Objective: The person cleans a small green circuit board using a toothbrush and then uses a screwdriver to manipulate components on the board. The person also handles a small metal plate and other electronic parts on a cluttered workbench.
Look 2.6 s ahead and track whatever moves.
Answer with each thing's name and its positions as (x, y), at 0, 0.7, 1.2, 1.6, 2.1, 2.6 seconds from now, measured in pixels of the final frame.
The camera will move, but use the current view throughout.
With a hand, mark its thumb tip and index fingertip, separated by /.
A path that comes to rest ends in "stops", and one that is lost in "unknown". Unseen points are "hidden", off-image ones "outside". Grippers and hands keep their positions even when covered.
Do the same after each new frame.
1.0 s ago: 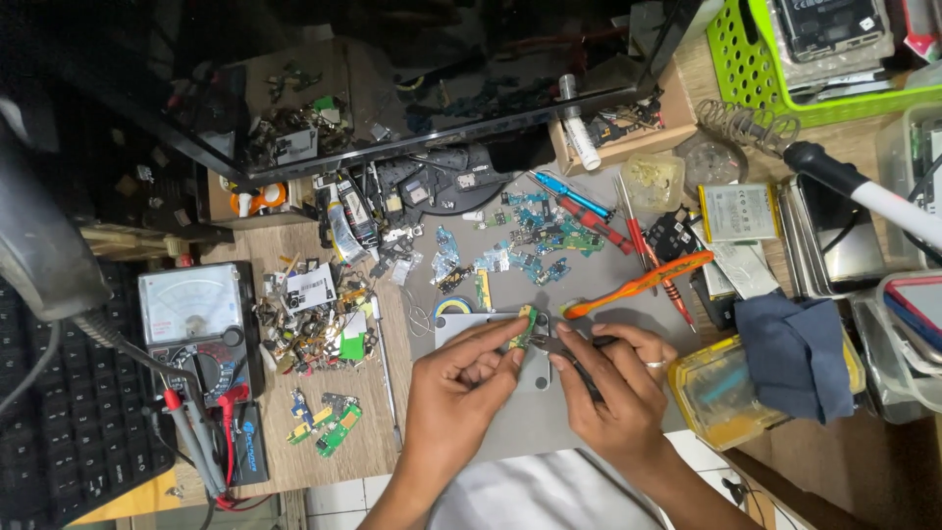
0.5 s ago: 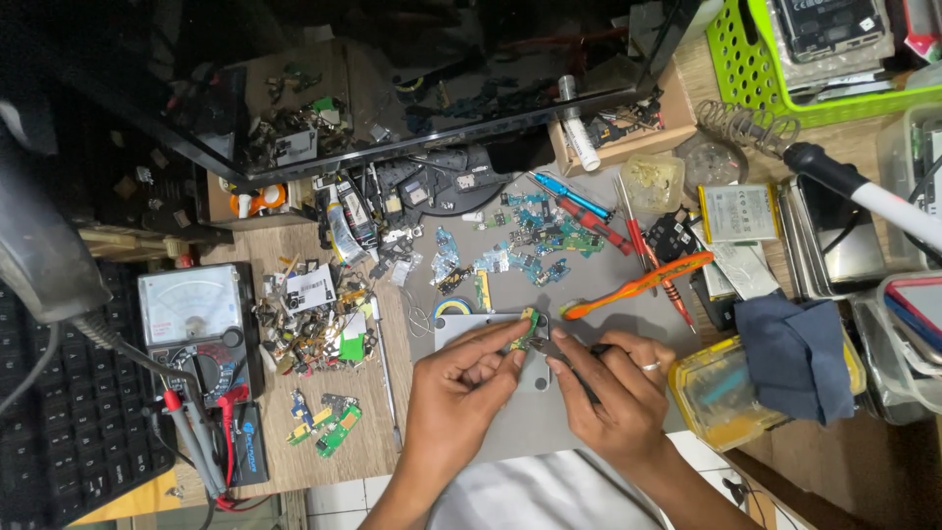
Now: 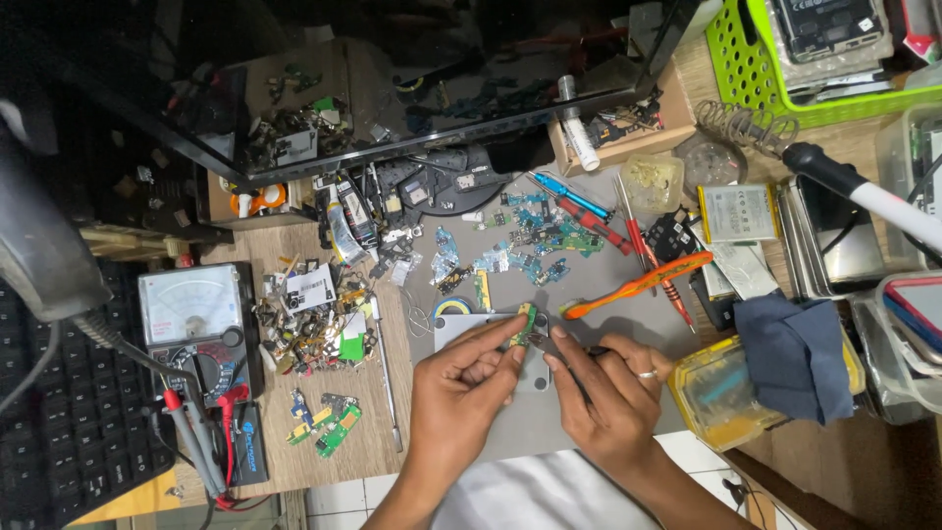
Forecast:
small green circuit board: (523, 324) (519, 321) (516, 343) (513, 362) (517, 358) (507, 348)
black-handled cutting pliers: (570, 362) (576, 364) (619, 349) (601, 359) (584, 351) (584, 351)
left hand: (522, 354)/(524, 317) (517, 351)/(521, 315) (484, 350)/(497, 324) (494, 366)/(507, 358) (500, 373)/(509, 359) (502, 372)/(497, 346)
right hand: (553, 355)/(557, 333) (558, 354)/(565, 334) (608, 347)/(611, 325) (594, 359)/(595, 342) (539, 385)/(536, 369) (528, 381)/(527, 366)

